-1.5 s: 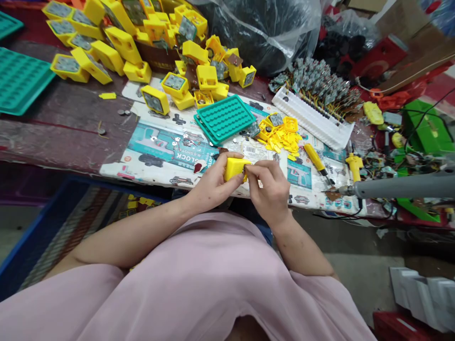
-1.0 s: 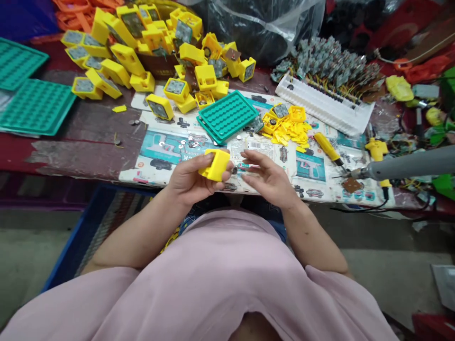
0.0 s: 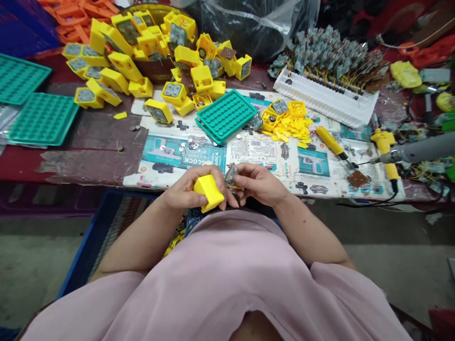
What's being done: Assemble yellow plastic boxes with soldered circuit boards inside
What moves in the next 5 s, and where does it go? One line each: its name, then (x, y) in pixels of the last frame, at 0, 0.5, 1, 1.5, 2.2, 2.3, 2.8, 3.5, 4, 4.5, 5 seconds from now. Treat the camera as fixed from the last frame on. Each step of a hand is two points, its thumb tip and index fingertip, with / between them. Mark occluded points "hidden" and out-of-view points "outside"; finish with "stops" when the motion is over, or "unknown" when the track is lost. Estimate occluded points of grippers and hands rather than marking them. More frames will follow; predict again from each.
yellow plastic box with wired circuit board: (208, 192) (215, 173) (215, 171) (212, 159) (181, 166) (166, 168) (172, 159) (235, 163) (238, 164) (235, 166) (236, 170)
left hand: (214, 198)/(217, 189) (222, 173)/(222, 163) (223, 169)/(223, 161) (218, 154)/(220, 147) (176, 165)/(191, 154) (160, 168)/(178, 154) (166, 150)/(179, 145) (226, 147)/(243, 145) (231, 154)/(245, 150) (247, 170)/(238, 152) (248, 175)/(240, 157)
right hand: (235, 176)/(225, 175) (245, 160)/(241, 163) (248, 154)/(243, 160) (249, 149)/(242, 159) (234, 162)/(228, 166) (231, 161)/(229, 163) (221, 169)/(217, 148) (273, 151)/(268, 145) (272, 153)/(269, 148) (269, 158)/(267, 152) (268, 160)/(266, 154)

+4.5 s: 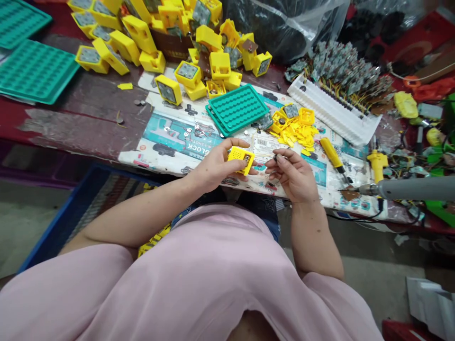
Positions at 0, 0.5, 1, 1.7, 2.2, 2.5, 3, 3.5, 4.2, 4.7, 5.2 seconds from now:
yellow plastic box with wired circuit board: (241, 160) (242, 164) (241, 165) (241, 164) (241, 168) (241, 166) (241, 167) (240, 162) (263, 159) (250, 136) (251, 146)
left hand: (254, 166)/(246, 147) (254, 172)/(247, 153) (253, 173)/(247, 154) (251, 171)/(245, 154) (251, 175)/(247, 156) (250, 173)/(247, 157) (249, 175)/(247, 157) (248, 165)/(246, 151) (273, 174)/(278, 163) (242, 113)/(261, 121) (243, 127)/(265, 127)
right hand: (277, 158)/(273, 153) (276, 159)/(272, 154) (274, 161)/(271, 155) (278, 161)/(272, 157) (278, 162)/(272, 156) (275, 163)/(272, 159) (268, 167)/(269, 169) (264, 164)/(263, 160) (276, 137)/(260, 133) (276, 138)/(263, 135) (269, 143)/(269, 142)

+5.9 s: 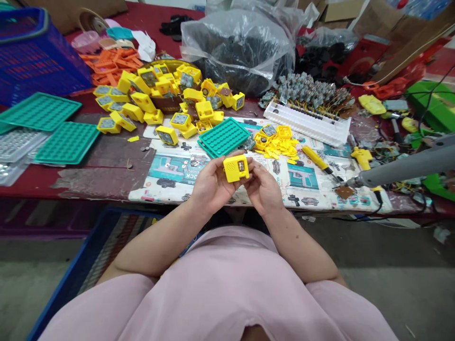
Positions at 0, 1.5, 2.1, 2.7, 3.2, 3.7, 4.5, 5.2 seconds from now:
yellow plastic box with wired circuit board: (236, 168) (259, 173) (261, 167) (285, 159) (293, 160) (259, 181) (245, 180) (245, 182)
yellow soldering gun: (364, 163) (364, 163) (364, 163) (364, 163) (364, 163) (364, 163) (364, 163) (372, 180)
left hand: (226, 158)/(244, 150) (227, 189)/(232, 188) (234, 188)/(239, 186) (259, 185)/(269, 178) (258, 184)/(264, 183) (226, 173)/(236, 177) (243, 174)/(250, 173) (252, 191)/(249, 176)
right hand: (252, 163)/(250, 160) (248, 172)/(254, 160) (256, 163)/(256, 158) (299, 139)/(276, 154) (305, 145)/(283, 152) (257, 176)/(258, 165) (247, 203)/(250, 181) (372, 176)/(381, 173)

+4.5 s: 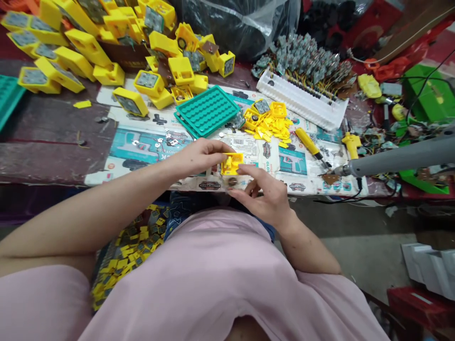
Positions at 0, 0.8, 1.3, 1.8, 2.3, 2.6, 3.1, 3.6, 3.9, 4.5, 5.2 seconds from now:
yellow plastic box with wired circuit board: (232, 164) (232, 166) (241, 168) (240, 166) (240, 166) (240, 166) (241, 168) (239, 165) stops
yellow soldering gun: (353, 150) (355, 167) (423, 169) outside (287, 161) (304, 180) (350, 183) (314, 205) (295, 205) (286, 205) (326, 198)
left hand: (230, 158)/(237, 157) (239, 176)/(236, 159) (243, 173)/(252, 163) (282, 217)/(288, 210) (307, 152)/(294, 155) (331, 182)/(313, 179) (244, 163)/(243, 163) (229, 160)/(224, 160) (229, 160)/(228, 160) (230, 160)/(229, 159) (239, 125)/(237, 127)
right hand: (233, 190)/(237, 166) (357, 164)/(365, 161) (408, 183)/(394, 185) (413, 258)/(422, 244) (270, 236)/(274, 225) (295, 214)/(323, 178) (350, 185)/(355, 159) (295, 192)/(306, 171) (272, 195)/(286, 179) (264, 195)/(276, 196) (298, 185)/(326, 170)

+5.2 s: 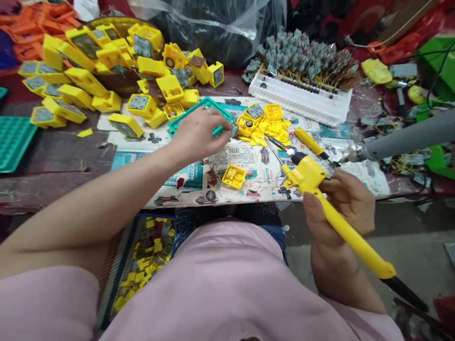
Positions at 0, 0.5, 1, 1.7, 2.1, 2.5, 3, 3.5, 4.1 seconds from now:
yellow soldering gun: (333, 208) (327, 194) (323, 192) (330, 199) (310, 194) (307, 193) (330, 196) (356, 190) (325, 200)
yellow box with speaker and brown board: (246, 123) (246, 117) (230, 117) (252, 157) (249, 159) (250, 160) (252, 155) stops
yellow box with speaker and grey board: (255, 113) (255, 113) (255, 113) (255, 113) (255, 113) (255, 113) (256, 111) (263, 122) (270, 174)
left hand: (230, 135)/(230, 137) (239, 108)/(237, 112) (230, 123)/(241, 123) (245, 150)/(243, 152) (243, 151)/(243, 151) (241, 150)/(241, 147) (258, 116)/(259, 100) (268, 126)/(270, 114) (265, 158)/(271, 158)
right hand: (299, 195)/(328, 176) (302, 182)/(324, 166) (299, 180)/(320, 164) (301, 183)/(319, 166) (282, 180)/(292, 182) (279, 180)/(289, 183) (305, 180)/(331, 162) (336, 187)/(363, 163) (296, 197)/(301, 184)

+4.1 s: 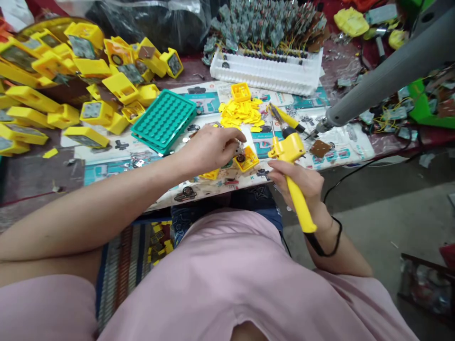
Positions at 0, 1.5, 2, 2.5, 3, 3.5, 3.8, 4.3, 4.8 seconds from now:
yellow soldering gun: (293, 175) (259, 155) (271, 150) (257, 151) (302, 179) (295, 199) (288, 198) (282, 203) (293, 185)
yellow box with speaker and grey board: (245, 159) (238, 165) (242, 156) (235, 158) (234, 163) (233, 165) (234, 166) (235, 165) (231, 162)
left hand: (234, 143)/(244, 142) (227, 158)/(237, 156) (235, 154)/(232, 151) (223, 153)/(223, 155) (224, 159)/(221, 160) (223, 158)/(220, 163) (223, 159)/(221, 162) (225, 158)/(222, 162) (210, 113)/(208, 122)
right hand: (266, 177)/(267, 163) (239, 175)/(241, 145) (248, 166)/(252, 140) (239, 170)/(238, 146) (283, 192)/(281, 139) (266, 191)/(270, 177) (258, 194)/(269, 194) (257, 197)/(265, 200) unknown

